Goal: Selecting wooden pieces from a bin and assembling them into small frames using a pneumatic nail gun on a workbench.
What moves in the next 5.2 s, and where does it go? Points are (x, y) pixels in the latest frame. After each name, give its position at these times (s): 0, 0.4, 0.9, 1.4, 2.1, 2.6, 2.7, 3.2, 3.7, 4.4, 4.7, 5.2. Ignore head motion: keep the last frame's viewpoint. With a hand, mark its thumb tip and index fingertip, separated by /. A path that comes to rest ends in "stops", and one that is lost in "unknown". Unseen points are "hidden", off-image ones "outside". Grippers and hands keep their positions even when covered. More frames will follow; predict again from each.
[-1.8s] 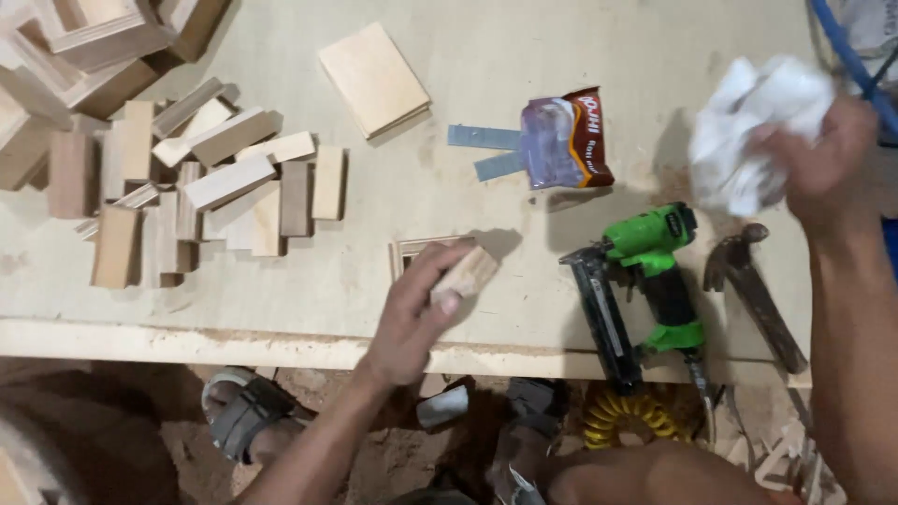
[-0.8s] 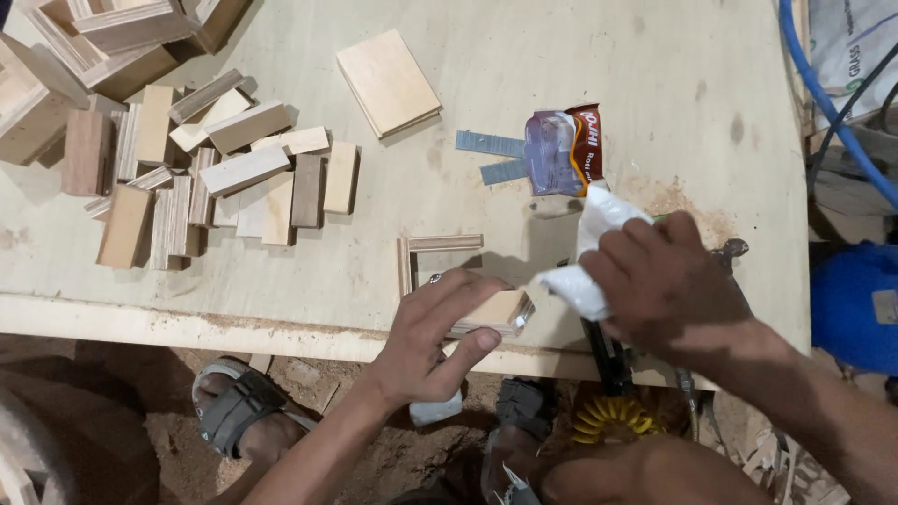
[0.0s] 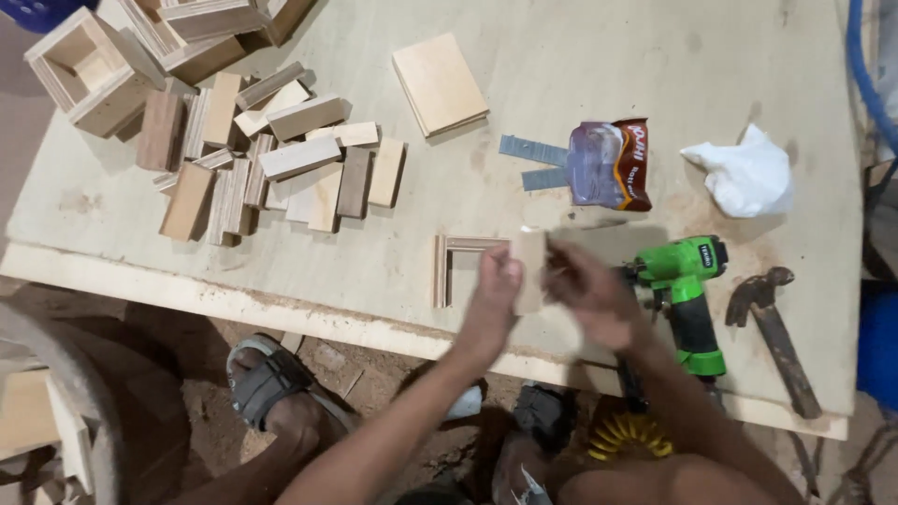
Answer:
joined plywood frame: (452, 254) (452, 254) (463, 277) (482, 283) (486, 289) stops
small plywood strip: (528, 269) (597, 278) (542, 286) (503, 286) (502, 294) hidden hidden hidden hidden hidden hidden hidden
left hand: (513, 265)/(523, 249) (420, 291)/(460, 267) (483, 282)/(487, 248) (489, 307)/(492, 255) (501, 311)/(494, 274) (505, 308)/(498, 271) (505, 307)/(498, 271) (504, 308)/(501, 272) (505, 310)/(504, 273) (511, 309)/(504, 271) (506, 308)/(504, 273) (501, 310)/(503, 275)
right hand: (560, 256)/(564, 244) (612, 282)/(586, 262) (547, 306)/(545, 268) (498, 304)/(496, 267) (498, 304)/(497, 271) (498, 304)/(496, 269) (500, 305)/(497, 268) stops

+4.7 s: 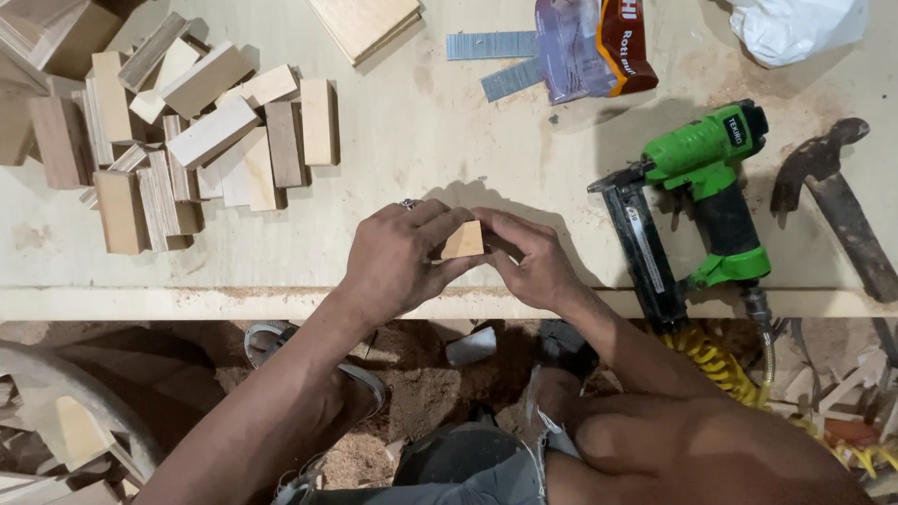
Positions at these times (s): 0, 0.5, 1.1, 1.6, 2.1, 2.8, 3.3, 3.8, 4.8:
green pneumatic nail gun: (689, 195) (689, 195) (689, 195) (689, 195) (713, 186) (567, 215) (558, 217) (670, 161) (752, 227)
joined plywood frame: (463, 241) (464, 243) (464, 241) (468, 241) (470, 233) (467, 235) (468, 233) (471, 227) (424, 227)
left hand: (481, 260)/(471, 219) (479, 262)/(473, 221) (480, 264)/(476, 221) (488, 262)/(472, 223) (487, 262)/(464, 233) (492, 262)/(468, 239) (492, 258)/(475, 226) (489, 249)/(486, 198) (451, 213)/(395, 144)
right hand: (494, 242)/(471, 212) (492, 245)/(474, 210) (489, 246)/(473, 211) (740, 186)/(773, 175) (705, 240)/(717, 229) (620, 288)/(649, 279) (604, 286)/(640, 282) (675, 237)/(704, 251) (835, 150)/(841, 119)

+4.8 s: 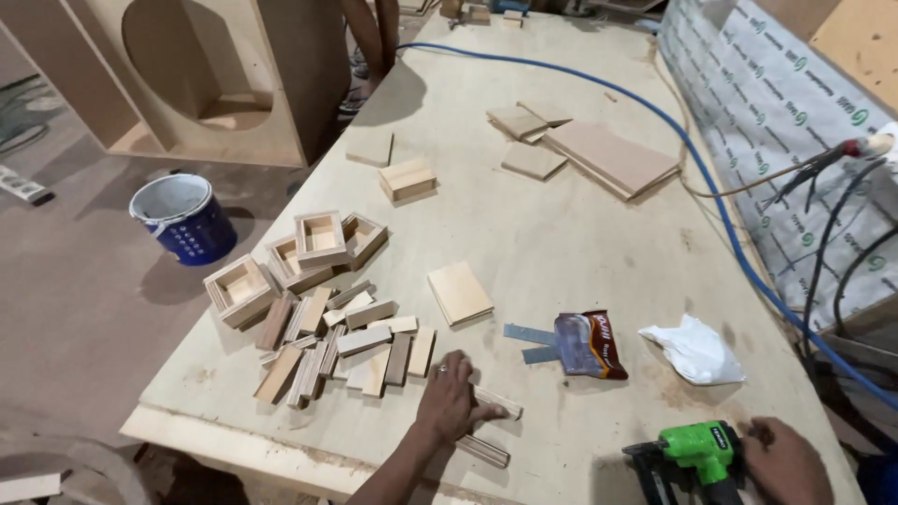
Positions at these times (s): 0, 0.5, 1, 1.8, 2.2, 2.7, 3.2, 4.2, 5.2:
white plastic glue bag: (696, 351) (696, 351) (701, 350) (573, 397) (576, 392) (553, 441) (660, 387) (670, 355) (670, 355)
joined plywood frame: (484, 425) (503, 404) (517, 413) (520, 439) (509, 440) (488, 418) (460, 415) (513, 439) (534, 466)
pale plywood strip: (421, 351) (421, 351) (421, 351) (421, 351) (421, 351) (421, 351) (421, 351) (435, 341) (525, 442)
left hand: (509, 413)/(473, 372) (512, 451)/(495, 381) (538, 462)/(513, 379) (550, 499)/(515, 388) (520, 488)/(501, 385) (530, 460)/(474, 370) (493, 461)/(457, 375) (437, 357)/(424, 342) (534, 475)/(519, 415)
right hand: (748, 444)/(746, 426) (758, 425)/(762, 393) (650, 344)/(661, 336) (561, 428)/(576, 411) (572, 424)/(576, 389) (570, 472)/(563, 439) (665, 352)/(692, 361) (516, 456)/(517, 431) (519, 472)/(524, 440)

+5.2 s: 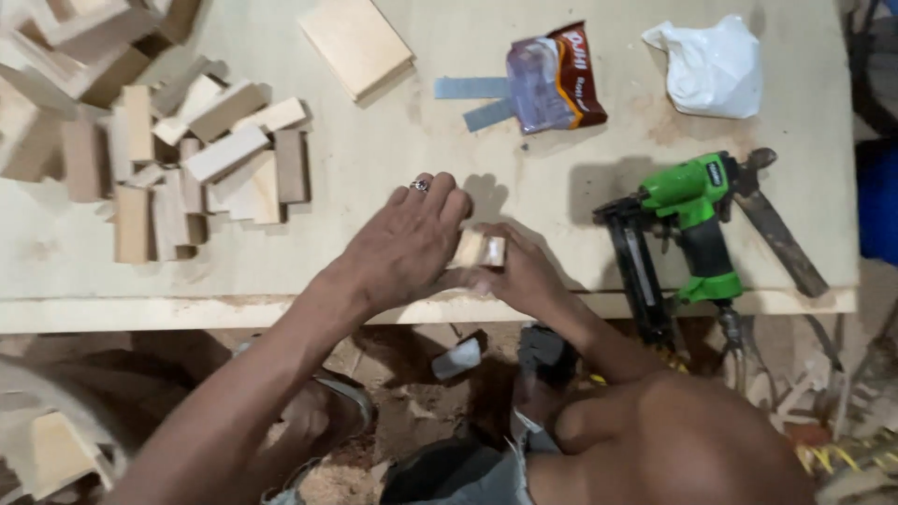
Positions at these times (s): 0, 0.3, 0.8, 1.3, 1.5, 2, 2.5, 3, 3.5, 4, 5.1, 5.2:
green pneumatic nail gun: (676, 227) (676, 227) (676, 227) (676, 227) (676, 227) (676, 227) (676, 227) (676, 227) (675, 226) (668, 235) (594, 223) (600, 221)
joined plywood frame: (491, 255) (491, 268) (485, 271) (486, 273) (486, 274) (488, 270) (489, 269) (487, 270) (473, 264) (480, 257) stops
pale plywood strip: (467, 248) (484, 256) (483, 252) (479, 252) (480, 250) (478, 253) (479, 252) (476, 253) (473, 260) (470, 257) hidden hidden
left hand: (483, 283)/(458, 213) (490, 283)/(462, 244) (488, 286)/(470, 237) (485, 283)/(472, 242) (486, 291)/(473, 238) (484, 280)/(477, 243) (485, 280)/(483, 239) (482, 282)/(482, 244) (482, 284)/(481, 243) (487, 283)/(478, 248) (480, 254)/(463, 267) (484, 260)/(465, 266)
right hand: (473, 267)/(477, 229) (468, 275)/(472, 240) (465, 270)/(470, 241) (466, 274)/(469, 242) (463, 272)/(467, 237) (461, 279)/(467, 245) (463, 275)/(466, 242) (471, 278)/(473, 255) (683, 252)/(709, 233) (674, 298)/(697, 292) (621, 299)/(637, 272) (617, 296)/(625, 267)

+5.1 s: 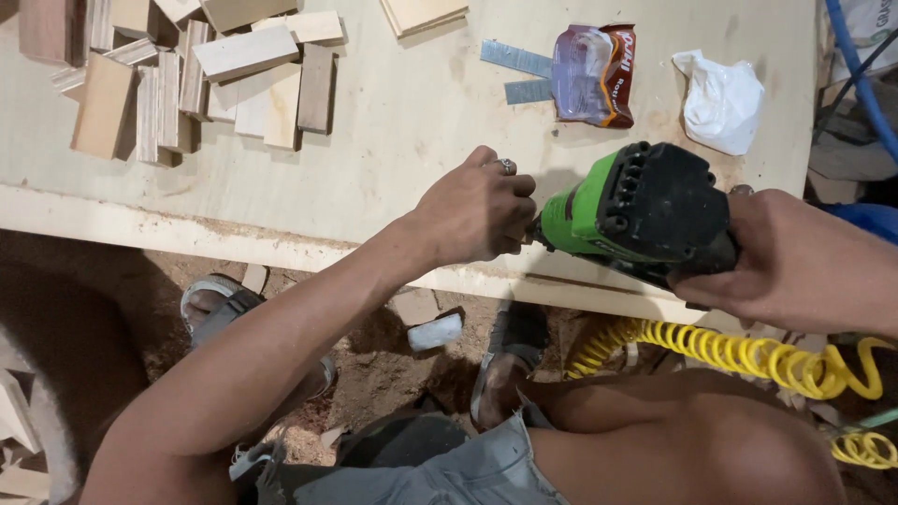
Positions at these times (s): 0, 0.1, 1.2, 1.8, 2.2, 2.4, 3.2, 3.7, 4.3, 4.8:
green pneumatic nail gun: (638, 217) (645, 217) (707, 184) (628, 213) (631, 230) stops
joined plywood frame: (528, 236) (527, 235) (519, 233) (473, 199) (478, 198) (462, 229) (495, 238) (498, 241) (496, 243) (503, 236)
left hand: (523, 226)/(505, 236) (525, 233)/(507, 235) (525, 270)/(538, 197) (472, 181)/(439, 209) (513, 213)/(460, 226) (472, 276)/(481, 192) (507, 258)/(518, 215) (512, 261)/(522, 217) (506, 262)/(518, 224) (515, 251)/(525, 215)
right hand: (674, 289)/(691, 266) (673, 286)/(678, 261) (719, 259)/(707, 217) (595, 249)/(647, 192) (481, 233)/(489, 187) (473, 239)/(480, 199) (479, 243)/(492, 208) (492, 235)/(496, 212) (496, 238)/(498, 216) (504, 244)/(514, 199)

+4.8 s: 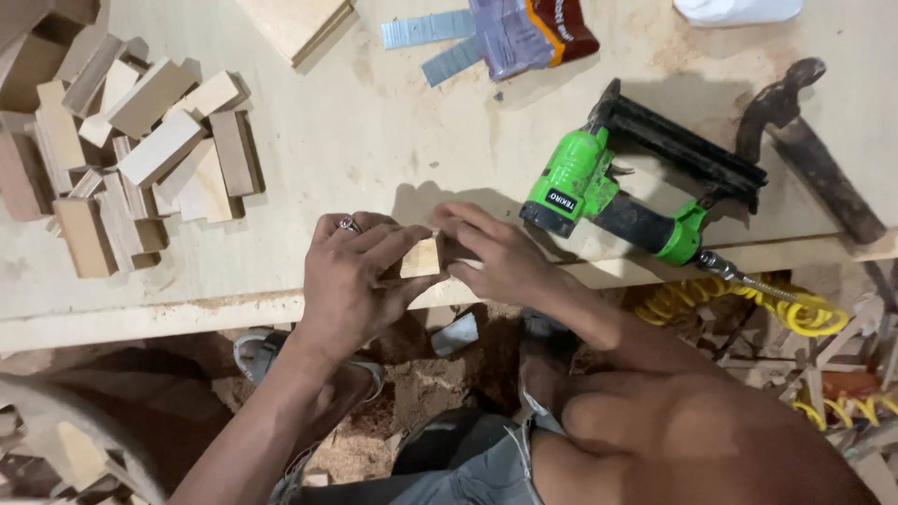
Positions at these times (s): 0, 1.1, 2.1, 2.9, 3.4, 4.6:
green pneumatic nail gun: (631, 180) (594, 206) (531, 205) (503, 206) (700, 158) (650, 246)
joined plywood frame: (425, 258) (428, 246) (427, 247) (424, 246) (399, 255) outside
left hand: (436, 275)/(430, 236) (443, 265)/(427, 250) (451, 264)/(409, 269) (448, 272)/(407, 268) (409, 256)/(405, 233) outside
right hand: (447, 256)/(430, 212) (622, 306)/(595, 232) (582, 289)/(621, 278) (567, 276)/(590, 254) (707, 207)/(730, 129) (647, 187)/(628, 95)

